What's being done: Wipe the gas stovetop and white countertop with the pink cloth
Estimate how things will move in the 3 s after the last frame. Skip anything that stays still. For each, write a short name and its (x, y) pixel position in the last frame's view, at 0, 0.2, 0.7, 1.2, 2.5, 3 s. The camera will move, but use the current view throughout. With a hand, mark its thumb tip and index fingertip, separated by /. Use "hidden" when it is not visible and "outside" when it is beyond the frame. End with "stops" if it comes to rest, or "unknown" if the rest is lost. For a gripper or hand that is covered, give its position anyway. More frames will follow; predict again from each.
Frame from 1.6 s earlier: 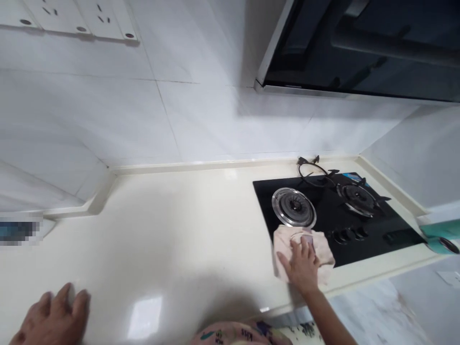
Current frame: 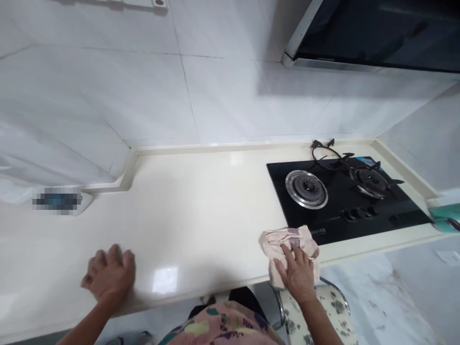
pink cloth: (290, 252) (295, 255) (209, 268) (270, 249) (244, 212) (228, 245)
right hand: (279, 259)/(283, 247) (281, 254)/(291, 247) (189, 286)/(196, 263) (254, 248)/(268, 232) (235, 217)/(239, 204) (215, 252)/(224, 235)

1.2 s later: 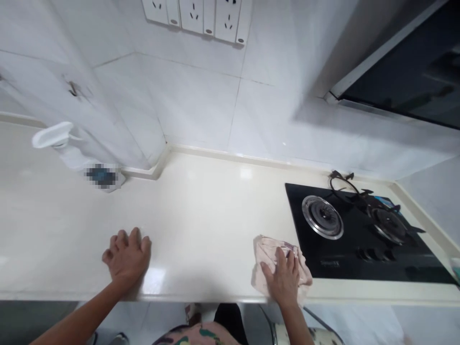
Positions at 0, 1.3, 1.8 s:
pink cloth: (281, 265) (259, 222) (240, 251)
right hand: (265, 261)/(280, 248) (249, 226)/(255, 214) (226, 255)/(237, 240)

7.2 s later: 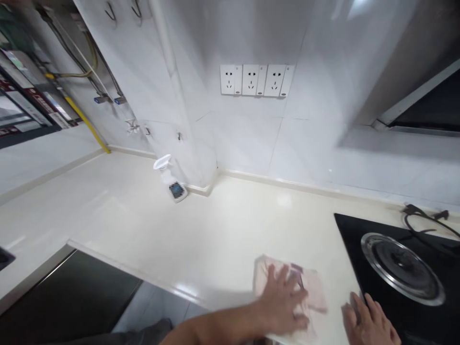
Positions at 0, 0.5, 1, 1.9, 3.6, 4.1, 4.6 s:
pink cloth: (290, 290) (205, 239) (237, 208) (318, 264) (404, 241) (343, 220) (330, 228)
left hand: (306, 322)/(306, 290) (213, 239)/(213, 229) (250, 207)/(243, 201) (278, 247)/(281, 237) unknown
right hand: (349, 307)/(354, 295) (348, 305)/(351, 293) (346, 303)/(347, 291) (345, 297)/(343, 289) (397, 225)/(413, 234) (340, 211)/(344, 212) (336, 225)/(331, 216)

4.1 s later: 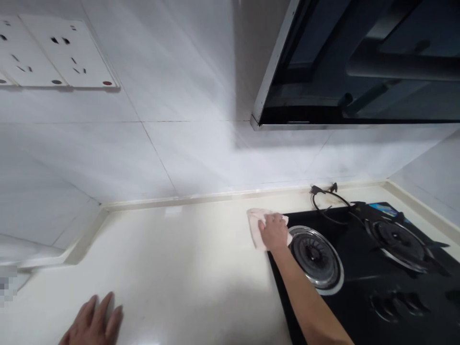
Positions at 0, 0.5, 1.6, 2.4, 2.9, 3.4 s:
pink cloth: (267, 228) (255, 248) (238, 215) (163, 277) (244, 225) (165, 231)
right hand: (262, 221)/(267, 218) (258, 245)/(252, 235) (227, 212)/(233, 208) (151, 290)/(150, 273) (233, 223)/(238, 216) (151, 234)/(157, 224)

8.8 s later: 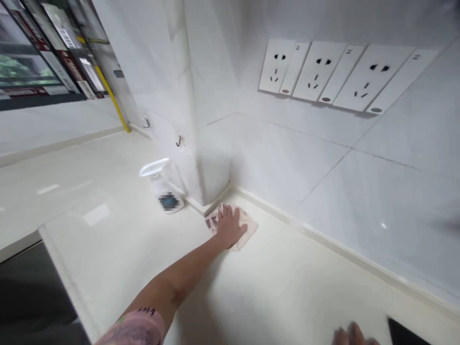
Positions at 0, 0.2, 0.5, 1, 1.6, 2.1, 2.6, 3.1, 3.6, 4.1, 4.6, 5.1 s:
pink cloth: (232, 226) (247, 218) (287, 270) (235, 296) (235, 259) outside (148, 268) outside (294, 333) (280, 325) (251, 308) (362, 322)
left hand: (245, 226)/(237, 209) (261, 218)/(252, 203) (309, 292)/(303, 264) (244, 309)/(247, 282) (251, 265)/(248, 245) outside (163, 260)/(159, 248) outside/(267, 344) (259, 310)/(263, 290) (202, 276)/(199, 258) stops

